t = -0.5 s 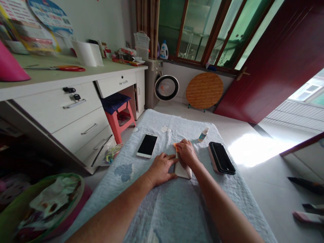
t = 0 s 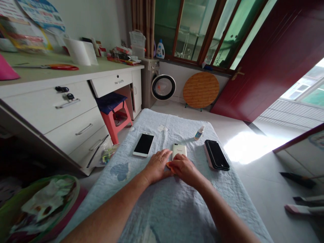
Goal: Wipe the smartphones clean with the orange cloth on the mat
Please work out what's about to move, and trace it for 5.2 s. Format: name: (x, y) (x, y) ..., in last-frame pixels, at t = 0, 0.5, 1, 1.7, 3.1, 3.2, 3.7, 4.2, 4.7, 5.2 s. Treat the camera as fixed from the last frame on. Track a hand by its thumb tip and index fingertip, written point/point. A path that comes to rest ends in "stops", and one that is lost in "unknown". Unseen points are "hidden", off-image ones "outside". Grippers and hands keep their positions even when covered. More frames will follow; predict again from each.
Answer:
orange cloth: (171, 167) (184, 159) (194, 156) (206, 162) stops
gold smartphone: (179, 156) (179, 159) (180, 160) (179, 158) (179, 157) (179, 157) (178, 157) (177, 157) (212, 146) (218, 152)
left hand: (173, 174)/(173, 153) (173, 175)/(175, 157) (174, 172)/(175, 158) (170, 156)/(172, 151) (167, 150)/(169, 145) (167, 150)/(169, 146) (168, 150)/(169, 145) (167, 148)/(166, 144) (162, 147)/(162, 140) (151, 148)/(143, 138)
right hand: (173, 167)/(168, 168) (186, 162)/(183, 163) (193, 156)/(192, 159) (176, 164)/(180, 162) (190, 163)/(184, 152) (189, 163)/(184, 152) (177, 162)/(182, 154) (178, 166)/(181, 152) (209, 153)/(216, 144) (216, 156)/(225, 149)

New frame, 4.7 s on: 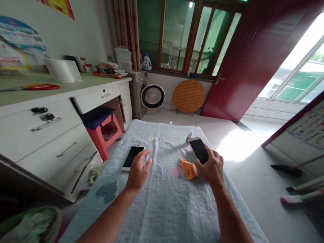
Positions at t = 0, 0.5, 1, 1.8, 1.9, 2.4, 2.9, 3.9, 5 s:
orange cloth: (189, 169) (189, 169) (189, 169) (189, 169) (185, 168) (183, 165) (182, 168) (171, 164) (165, 168)
gold smartphone: (200, 151) (207, 155) (208, 155) (210, 157) stops
white smartphone: (133, 157) (135, 157) (135, 157) (135, 156) (136, 156) (155, 162) (158, 166) (168, 172) (168, 170)
left hand: (151, 159)/(151, 151) (141, 161)/(133, 151) (140, 160)/(131, 151) (139, 160)/(130, 149) (139, 159)/(130, 148) (155, 169)/(152, 151) (158, 173)/(156, 155) (170, 188)/(167, 161) (173, 185)/(169, 161)
right hand: (198, 158)/(204, 148) (206, 159)/(214, 151) (205, 159)/(213, 152) (190, 162)/(187, 160) (188, 164)/(185, 162) (187, 168)/(184, 167) (180, 164)/(178, 164) (173, 169)/(172, 167) (172, 173)/(168, 171)

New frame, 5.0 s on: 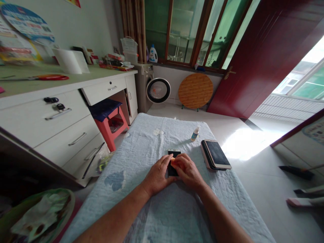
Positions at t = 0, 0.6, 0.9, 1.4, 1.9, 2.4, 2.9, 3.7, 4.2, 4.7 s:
orange cloth: (174, 162) (177, 163) (176, 166) (177, 165) (173, 164) (181, 159) (175, 162) (174, 162) (173, 166) (173, 159)
left hand: (178, 178)/(175, 155) (172, 170)/(175, 157) (167, 163)/(174, 159) (165, 163)/(169, 156) (176, 168)/(173, 152) (168, 163)/(169, 153) (170, 168)/(171, 157) (175, 182)/(173, 158) stops
right hand: (178, 167)/(173, 165) (178, 163)/(179, 163) (177, 172)/(174, 161) (179, 165)/(178, 162) (171, 170)/(170, 161) (184, 163)/(181, 157) (176, 164)/(175, 165) (175, 164)/(173, 168) (176, 166)/(173, 172) (176, 149)/(173, 151)

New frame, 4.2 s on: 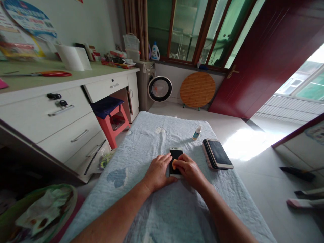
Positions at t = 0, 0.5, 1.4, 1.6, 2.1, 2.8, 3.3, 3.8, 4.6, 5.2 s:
orange cloth: (175, 164) (175, 157) (176, 148) (176, 154) (173, 173) (179, 152) (172, 159) (179, 151) (177, 152) (175, 153)
left hand: (176, 181)/(174, 158) (177, 181)/(175, 158) (176, 180)/(174, 154) (175, 181)/(171, 149) (176, 181)/(171, 151) (176, 181)/(174, 156) stops
right hand: (177, 165)/(174, 170) (178, 148)/(175, 150) (179, 148)/(175, 150) (174, 150)/(170, 152) (177, 172)/(172, 175) (182, 154)/(177, 154) (175, 158)/(170, 159) (183, 152)/(178, 152) (182, 154)/(176, 156) (179, 156)/(174, 156)

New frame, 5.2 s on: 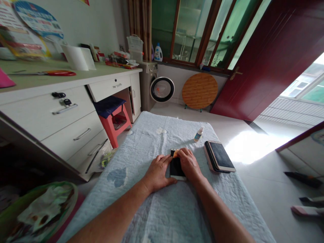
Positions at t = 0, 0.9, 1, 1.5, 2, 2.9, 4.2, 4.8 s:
orange cloth: (176, 154) (181, 148) (181, 148) (176, 155) (179, 149) (179, 148) (172, 147) (182, 149)
right hand: (179, 157)/(175, 157) (182, 156)/(178, 151) (184, 155)/(179, 151) (182, 162)/(174, 160) (182, 153)/(176, 151) (184, 154)/(177, 151) (175, 152)/(169, 150) (186, 152)/(181, 151)

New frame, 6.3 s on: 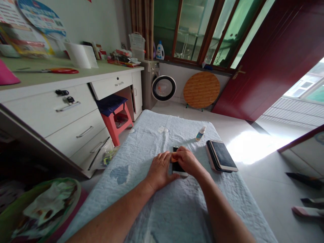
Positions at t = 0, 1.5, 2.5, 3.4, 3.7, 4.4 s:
orange cloth: (173, 159) (182, 163) (173, 167) (179, 172) (175, 173) (188, 177)
right hand: (178, 158)/(173, 162) (188, 164)/(182, 168) (179, 170)/(174, 174) (186, 173)/(177, 177) (180, 173)/(174, 178) (193, 176)/(186, 181)

